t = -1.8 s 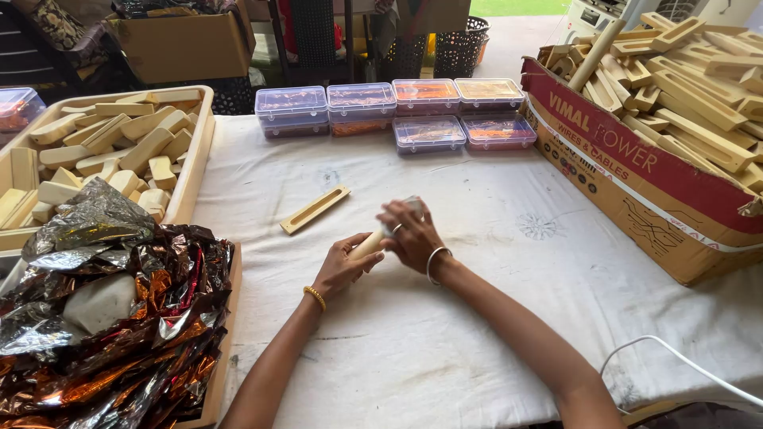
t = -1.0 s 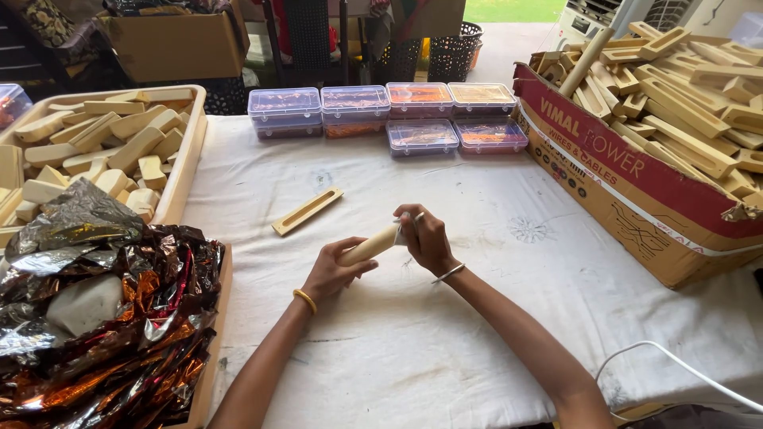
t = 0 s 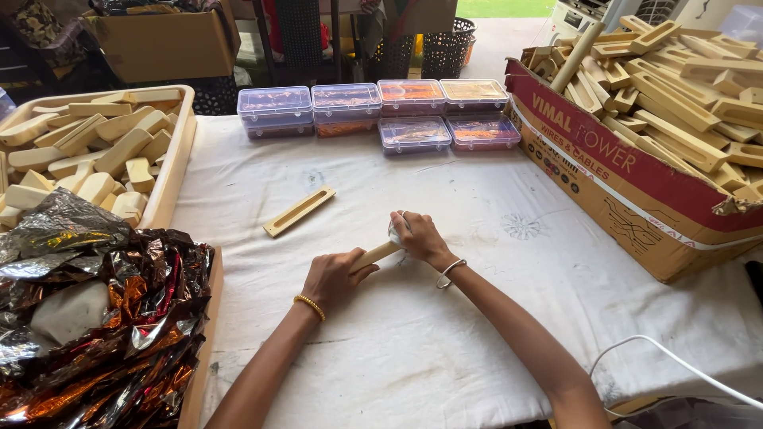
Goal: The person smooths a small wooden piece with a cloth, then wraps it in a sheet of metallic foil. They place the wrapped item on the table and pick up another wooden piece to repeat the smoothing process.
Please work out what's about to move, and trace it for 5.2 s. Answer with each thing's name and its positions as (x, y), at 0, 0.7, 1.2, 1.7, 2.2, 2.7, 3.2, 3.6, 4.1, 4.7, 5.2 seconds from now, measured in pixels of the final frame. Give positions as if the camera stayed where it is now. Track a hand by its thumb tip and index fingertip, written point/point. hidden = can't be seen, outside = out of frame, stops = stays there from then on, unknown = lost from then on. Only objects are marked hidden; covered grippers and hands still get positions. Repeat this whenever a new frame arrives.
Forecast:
grooved wooden piece: (377, 254) (370, 243) (385, 237) (384, 223) (367, 237) (389, 223) (375, 233) (389, 226) (370, 235) (366, 238) (387, 220)
folded grey-white cloth: (395, 232) (397, 212) (355, 244) (359, 238) (388, 217) (369, 237) (408, 211) (359, 236) (401, 214) (397, 213) (360, 245)
left hand: (376, 269)/(363, 262) (365, 259)/(354, 232) (353, 255)/(335, 220) (352, 254)/(340, 219) (359, 258)/(350, 225) (359, 257)/(351, 225) (360, 257)/(351, 223) (359, 260)/(341, 217) (364, 258)/(347, 221) (364, 258)/(351, 223) (355, 256)/(350, 224)
right hand: (393, 214)/(394, 225) (382, 220)/(400, 207) (360, 251)/(350, 238) (352, 262)/(353, 244) (376, 233)/(384, 223) (370, 248)/(364, 238) (399, 211)/(405, 200) (349, 272)/(345, 235) (378, 235)/(399, 200) (382, 236)/(385, 206) (362, 274)/(350, 236)

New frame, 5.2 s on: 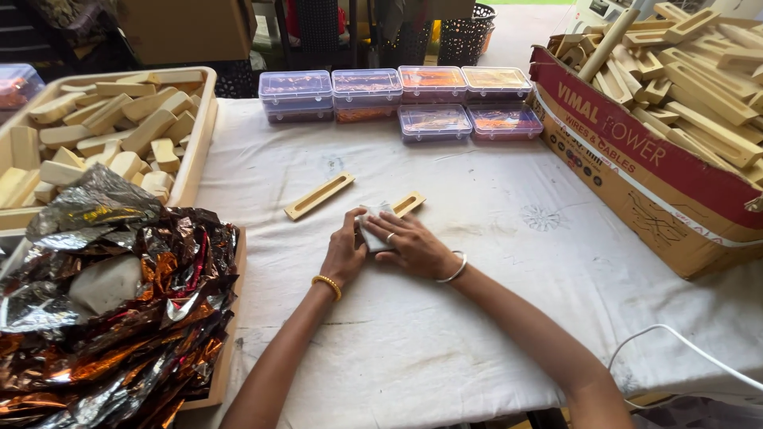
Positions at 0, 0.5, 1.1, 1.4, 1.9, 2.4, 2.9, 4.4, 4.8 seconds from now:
grooved wooden piece: (402, 207) (390, 213) (388, 204) (401, 193) (398, 200) (383, 227) (378, 227) (399, 223) (399, 223)
grooved wooden piece: (320, 195) (320, 195) (320, 195) (330, 194) (378, 227) (384, 235) (379, 236) (395, 230) (395, 230)
folded grey-white cloth: (374, 231) (441, 198) (465, 204) stops
silver and copper foil sheet: (95, 205) (95, 205) (95, 205) (95, 205) (95, 205) (95, 205) (95, 205) (111, 214) (228, 132)
left hand: (368, 243)/(365, 210) (372, 230)/(366, 212) (306, 218)/(285, 200) (320, 219)/(311, 207) (346, 237)/(344, 200) (353, 243)/(346, 202) (353, 242)/(352, 221) (155, 265)/(132, 228) (173, 233)/(141, 189)
right hand: (375, 261)/(364, 222) (426, 201)/(441, 171) (404, 214)/(413, 204) (406, 209)/(416, 196) (400, 216)/(410, 202) (389, 247)/(393, 220) (391, 246)/(396, 219) (151, 165)/(148, 160) (295, 99)/(296, 96)

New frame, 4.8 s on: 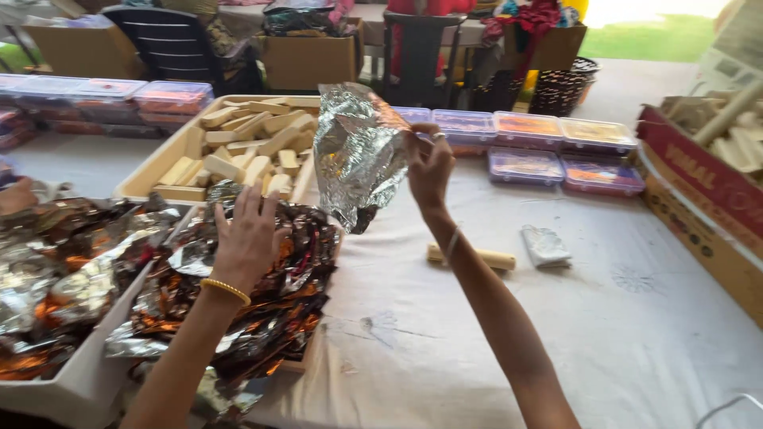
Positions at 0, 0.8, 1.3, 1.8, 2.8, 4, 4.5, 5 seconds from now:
grooved wooden piece: (477, 255) (477, 255) (477, 255) (477, 255) (477, 255) (483, 241) (519, 191) (463, 239)
grooved wooden piece: (479, 262) (479, 262) (479, 262) (479, 262) (479, 262) (480, 248) (513, 197) (461, 245)
silver and copper foil sheet: (358, 153) (444, 243) (423, 218) (443, 223) (454, 211) (426, 246) (443, 232) (485, 283)
left hand: (288, 229)/(272, 190) (473, 201)/(460, 189) (417, 165)/(405, 169) (409, 187)/(397, 183) (430, 164)/(425, 170) (407, 198)/(376, 181) (454, 283)/(461, 245) (484, 360)/(501, 292)
right hand: (408, 131)/(409, 128) (462, 229)/(469, 196) (491, 206)/(500, 185) (496, 193)/(491, 193) (489, 189)/(489, 181) (490, 262)/(489, 243) (521, 218)/(531, 197) (475, 258)/(467, 234)

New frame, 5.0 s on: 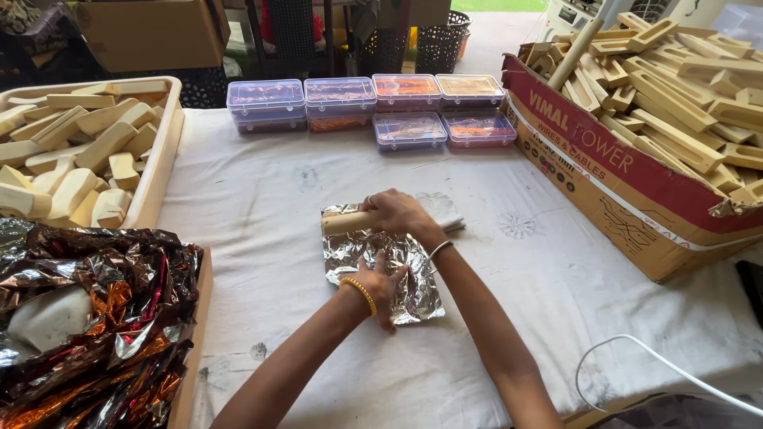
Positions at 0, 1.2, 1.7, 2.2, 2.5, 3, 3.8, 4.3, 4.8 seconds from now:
grooved wooden piece: (358, 220) (364, 224) (364, 224) (361, 229) (370, 234) hidden hidden hidden hidden
silver and copper foil sheet: (384, 262) (382, 274) (386, 272) (392, 266) (384, 275) (385, 271) (376, 245) (381, 249) (379, 256)
left hand: (396, 338)/(404, 265) (349, 216)/(335, 198) (355, 234)/(349, 200) (349, 235)/(343, 223) (348, 234)/(341, 227) (361, 236)/(344, 226) (350, 242)/(350, 222) (353, 241)/(354, 211) (358, 242)/(353, 216)
right hand: (373, 237)/(362, 215) (375, 225)/(377, 208) (376, 236)/(375, 206) (376, 240)/(373, 216) (368, 225)/(376, 217) (373, 239)/(380, 221) (368, 241)/(363, 217) stops

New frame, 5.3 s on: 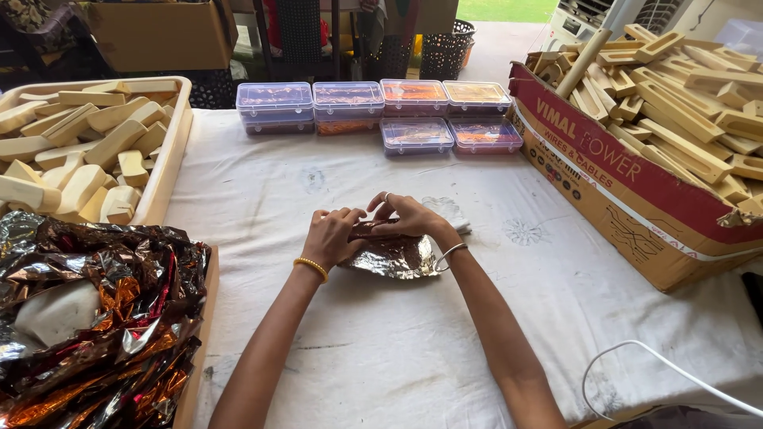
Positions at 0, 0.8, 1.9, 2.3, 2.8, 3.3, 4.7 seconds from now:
left hand: (362, 241)/(361, 213) (365, 247)/(364, 221) (365, 249)/(359, 226) (362, 254)/(360, 228) (365, 251)/(360, 226) (367, 254)/(366, 229) (370, 256)/(368, 234)
right hand: (374, 235)/(371, 211) (376, 242)/(372, 218) (377, 253)/(369, 224) (376, 243)/(367, 223) (377, 248)/(373, 242) (390, 255)/(385, 246) (441, 247)/(441, 242)

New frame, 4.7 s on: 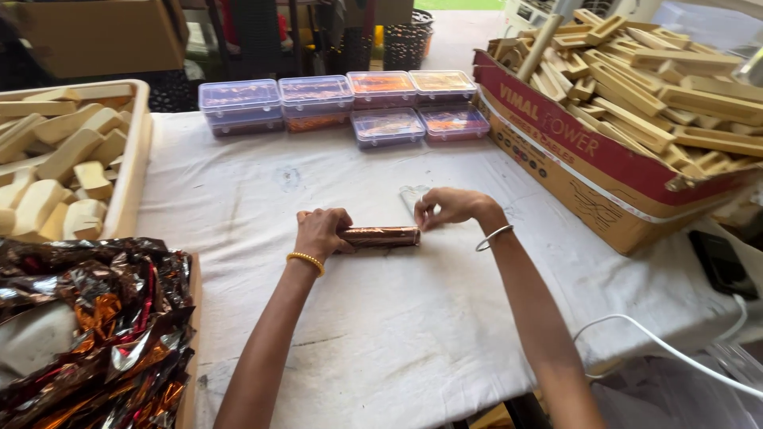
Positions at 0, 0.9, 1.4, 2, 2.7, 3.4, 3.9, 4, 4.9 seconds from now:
silver and copper foil sheet: (378, 237) (383, 235) (379, 238) (351, 204) (452, 160) (458, 165) stops
left hand: (354, 250)/(350, 228) (358, 251)/(355, 226) (360, 255)/(356, 226) (341, 226)/(323, 187) (333, 222)/(316, 201) (332, 221)/(315, 209) (327, 222)/(309, 211) stops
right hand: (424, 234)/(422, 229) (403, 206)/(397, 200) (390, 232)/(390, 219) (365, 217)/(373, 212) (474, 159)/(480, 155) (483, 168)/(489, 165) (532, 103)/(529, 105) (579, 97)/(555, 109) (715, 119)/(702, 115)

